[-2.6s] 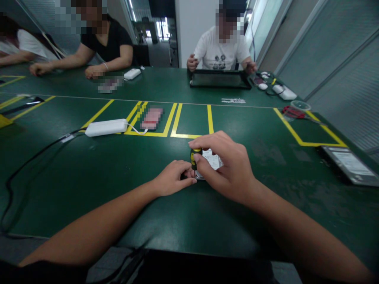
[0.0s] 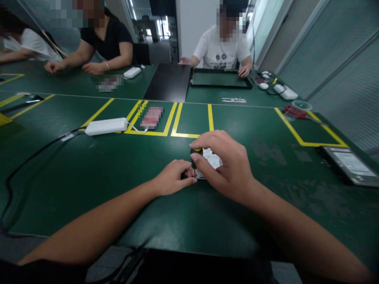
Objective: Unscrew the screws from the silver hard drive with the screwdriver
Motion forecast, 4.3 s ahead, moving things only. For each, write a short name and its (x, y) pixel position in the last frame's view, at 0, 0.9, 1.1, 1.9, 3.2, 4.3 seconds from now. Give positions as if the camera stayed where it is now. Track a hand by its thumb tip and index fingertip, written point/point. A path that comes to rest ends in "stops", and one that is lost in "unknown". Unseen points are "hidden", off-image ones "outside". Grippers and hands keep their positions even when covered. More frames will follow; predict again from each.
right hand: (198, 157)/(191, 152) (198, 156)/(192, 150) (199, 157)/(191, 150) (196, 156)/(191, 151) (198, 155)/(195, 148) (203, 154)/(198, 146)

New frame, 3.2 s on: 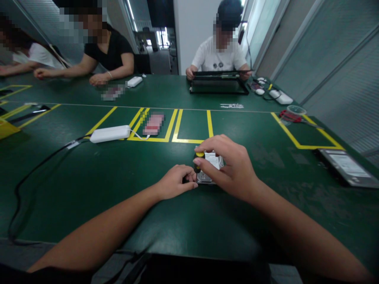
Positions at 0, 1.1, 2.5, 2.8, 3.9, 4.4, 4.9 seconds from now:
black and yellow screwdriver: (198, 161) (202, 159) (206, 149) (206, 152) (205, 156) stops
right hand: (199, 161)/(197, 155) (204, 160)/(199, 153) (210, 156)/(197, 150) (206, 158)/(198, 154) (203, 162)/(199, 150) (205, 162)/(195, 152) (204, 165)/(193, 151)

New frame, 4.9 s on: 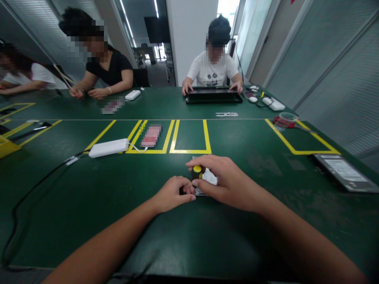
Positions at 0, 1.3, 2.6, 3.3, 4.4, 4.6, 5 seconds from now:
black and yellow screwdriver: (197, 175) (256, 175) (249, 168) stops
left hand: (195, 197)/(190, 195) (196, 199)/(193, 194) (208, 208)/(211, 197) (208, 208)/(211, 202) (206, 202)/(208, 200) stops
right hand: (197, 181)/(187, 168) (255, 185)/(243, 178) (298, 175)/(293, 168) (329, 177)/(315, 167) (329, 174)/(315, 169) (326, 175)/(316, 170) (325, 177)/(315, 170)

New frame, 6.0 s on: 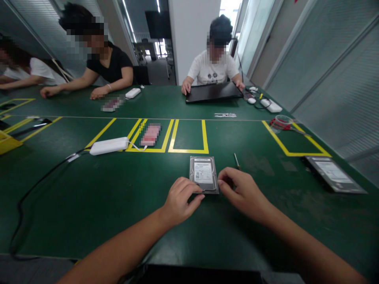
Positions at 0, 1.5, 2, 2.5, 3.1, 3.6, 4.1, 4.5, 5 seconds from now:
left hand: (201, 196)/(201, 192) (208, 197)/(211, 195) (196, 181)/(197, 181) (187, 177)/(188, 175) (197, 180)/(197, 181) (214, 189)/(214, 190) (221, 194)/(221, 196) stops
right hand: (221, 182)/(221, 186) (212, 193)/(213, 199) (227, 179)/(225, 176) (237, 176)/(244, 176) (239, 168)/(242, 172) (235, 167)/(235, 170) stops

